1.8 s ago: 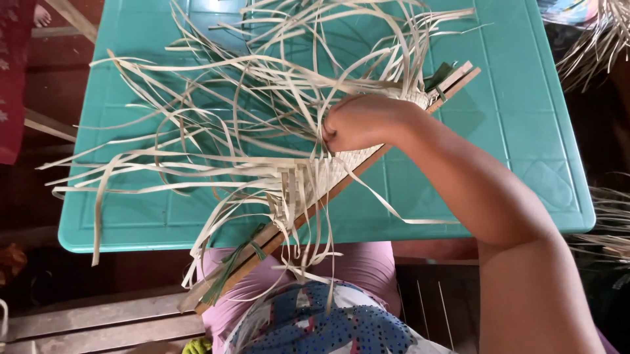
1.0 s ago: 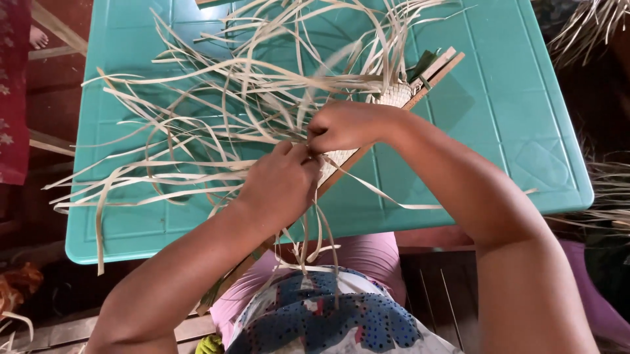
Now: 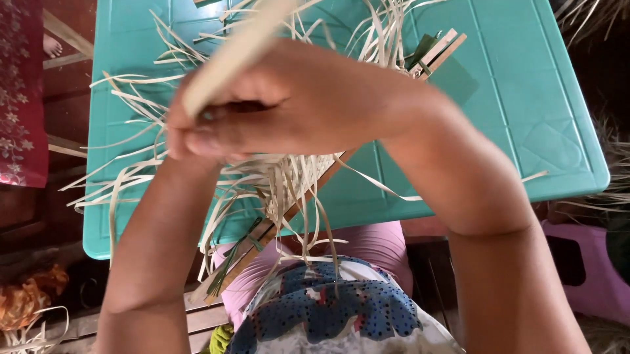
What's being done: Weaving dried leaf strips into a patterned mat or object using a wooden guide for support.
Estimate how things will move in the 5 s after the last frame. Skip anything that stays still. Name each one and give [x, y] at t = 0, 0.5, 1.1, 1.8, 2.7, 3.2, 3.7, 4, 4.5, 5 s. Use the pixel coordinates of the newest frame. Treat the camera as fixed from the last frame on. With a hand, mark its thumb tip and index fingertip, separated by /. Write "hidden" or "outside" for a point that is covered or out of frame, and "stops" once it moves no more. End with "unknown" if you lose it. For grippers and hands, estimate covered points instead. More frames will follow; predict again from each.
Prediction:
left hand: [288, 153]/[291, 148] [212, 164]/[221, 166] [271, 144]/[267, 135] [292, 150]/[288, 151] [290, 149]/[286, 155] [290, 149]/[291, 156] [298, 152]/[292, 152] [293, 151]/[286, 155] [295, 148]/[293, 158] [297, 146]/[292, 155]
right hand: [192, 144]/[181, 153] [323, 121]/[308, 112] [317, 143]/[316, 142] [292, 138]/[293, 135] [298, 202]/[293, 199] [297, 188]/[309, 189] [309, 119]/[301, 130] [314, 109]/[311, 112] [308, 140]/[313, 135] [304, 186]/[304, 183]

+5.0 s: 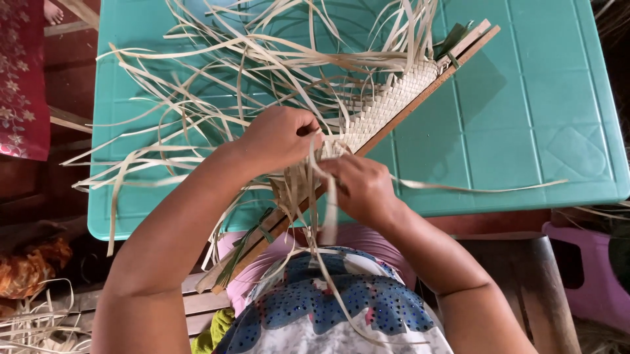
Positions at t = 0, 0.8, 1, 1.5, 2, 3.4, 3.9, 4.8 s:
woven leaf mat on wooden guide: [341, 143] [343, 141] [347, 140] [347, 140] [348, 135] stops
left hand: [318, 136]/[312, 145] [332, 139]/[310, 147] [328, 135]/[310, 145] [324, 132]/[308, 144] [327, 132]/[307, 145] [332, 135]/[307, 139] [336, 133]/[320, 140] [335, 127]/[314, 140]
right hand: [323, 179]/[323, 176] [339, 136]/[337, 132] [332, 113]/[336, 107] [339, 97]/[346, 110] [333, 148]/[354, 160] [393, 32]/[376, 46] [354, 124]/[348, 120] [347, 154]/[351, 144]

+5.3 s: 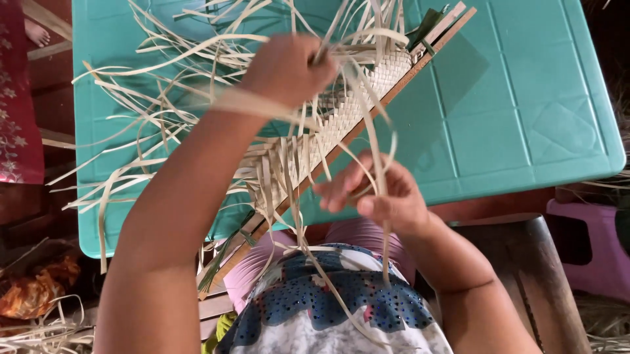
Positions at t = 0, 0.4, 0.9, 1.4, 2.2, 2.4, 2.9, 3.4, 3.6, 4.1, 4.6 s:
left hand: [331, 62]/[325, 81] [289, 12]/[284, 3] [239, 72]/[235, 77] [218, 86]/[210, 94] [276, 98]/[272, 89] [256, 91]/[268, 64] [316, 149]/[319, 148] [311, 147]/[319, 142] [309, 142]/[322, 135] [299, 141]/[308, 138] [127, 108]/[61, 57]
right hand: [357, 208]/[348, 196] [385, 223]/[385, 218] [521, 251]/[467, 302] [288, 123]/[305, 115] [317, 124]/[315, 122] [314, 126]/[321, 126] [315, 134]/[334, 133] [318, 133]/[337, 130] [326, 131]/[336, 125] [280, 151]/[298, 158] [255, 147]/[252, 142]

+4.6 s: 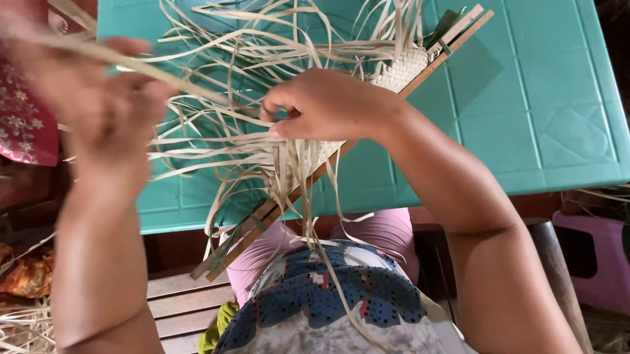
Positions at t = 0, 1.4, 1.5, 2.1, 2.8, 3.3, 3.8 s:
left hand: [151, 85]/[94, 31] [297, 122]/[300, 120] [296, 122]/[299, 121] [303, 124]/[299, 128] [307, 123]/[296, 131] [309, 127]/[301, 129] [308, 127]/[301, 131]
right hand: [271, 130]/[267, 126] [305, 113]/[309, 112] [304, 114]/[307, 110] [311, 115]/[312, 110] [323, 183]/[317, 184] [330, 140]/[324, 146] [327, 86]/[313, 96]

